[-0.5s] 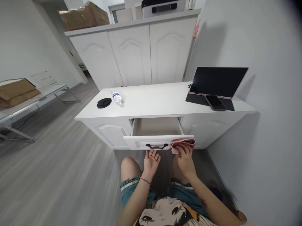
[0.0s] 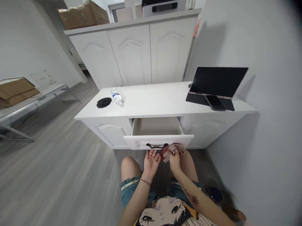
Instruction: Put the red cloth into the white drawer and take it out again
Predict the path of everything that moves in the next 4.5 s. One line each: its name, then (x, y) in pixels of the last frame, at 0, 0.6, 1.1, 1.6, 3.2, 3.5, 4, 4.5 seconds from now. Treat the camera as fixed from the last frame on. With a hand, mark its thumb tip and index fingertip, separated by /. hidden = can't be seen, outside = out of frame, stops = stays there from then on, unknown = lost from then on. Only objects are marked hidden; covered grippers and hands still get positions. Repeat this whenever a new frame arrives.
red cloth with white lettering: (172, 151) (142, 152) (139, 145) (157, 146) (182, 152) (181, 154) (169, 177) (155, 199)
white drawer with black handle: (158, 143) (158, 143) (158, 143) (158, 143) (156, 125) stops
left hand: (149, 150)/(153, 150) (132, 164)/(134, 162) (136, 165)/(137, 164) (147, 154)/(147, 153) (156, 128)/(153, 132) (155, 125)/(152, 130) (162, 152)/(164, 156) (150, 197)/(154, 194)
right hand: (168, 149)/(171, 146) (147, 149)/(147, 148) (150, 147)/(147, 141) (166, 148)/(164, 141) (187, 154)/(186, 149) (185, 157)/(184, 152) (176, 177)/(181, 181) (163, 205)/(160, 199)

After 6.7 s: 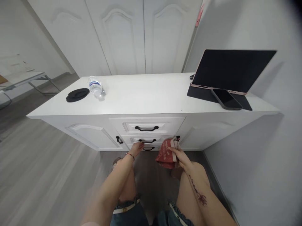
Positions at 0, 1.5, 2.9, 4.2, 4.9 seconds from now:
red cloth with white lettering: (167, 154) (172, 148) (149, 158) (142, 140) hidden
white drawer with black handle: (147, 139) (147, 156) (148, 175) (147, 179) (149, 178)
left hand: (144, 141)/(143, 142) (145, 158)/(147, 159) (145, 179)/(147, 176) stops
right hand: (168, 148)/(169, 144) (179, 142)/(178, 141) (149, 168)/(147, 166) (141, 141)/(137, 140) unknown

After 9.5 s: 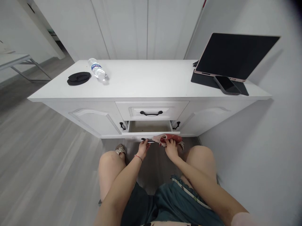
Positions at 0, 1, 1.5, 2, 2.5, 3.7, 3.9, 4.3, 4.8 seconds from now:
red cloth with white lettering: (167, 139) (158, 138) (140, 140) (136, 144) (151, 143) (166, 140) (163, 140) (154, 141) (153, 140)
left hand: (148, 139)/(147, 141) (142, 141)/(145, 142) unknown
right hand: (168, 146)/(165, 140) (152, 143)/(151, 138) (137, 146)/(133, 142) (137, 149)/(134, 148) (149, 149)/(146, 148) (168, 144)/(164, 142) (167, 144)/(162, 142) (154, 146)/(149, 145) (150, 147)/(147, 145)

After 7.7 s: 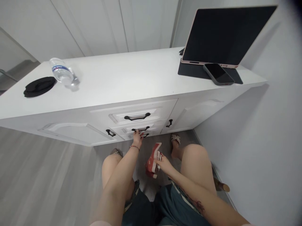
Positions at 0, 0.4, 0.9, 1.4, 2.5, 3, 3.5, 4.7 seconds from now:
red cloth with white lettering: (153, 161) (155, 160) (152, 162) (148, 165) (145, 161) (145, 158) (145, 158) (156, 165)
left hand: (137, 130)/(139, 131) (145, 136)/(144, 138) unknown

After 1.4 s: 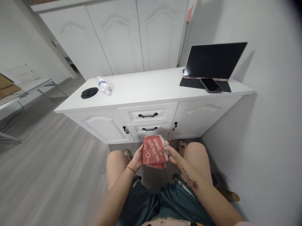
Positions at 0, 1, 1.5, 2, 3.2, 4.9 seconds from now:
red cloth with white lettering: (154, 152) (152, 149) (152, 149) (152, 148) (160, 153) hidden
left hand: (145, 144)/(149, 146) (145, 146)/(145, 144) (146, 147)/(144, 142) (147, 150)/(143, 138) (151, 155)/(150, 147) (149, 151)/(149, 149)

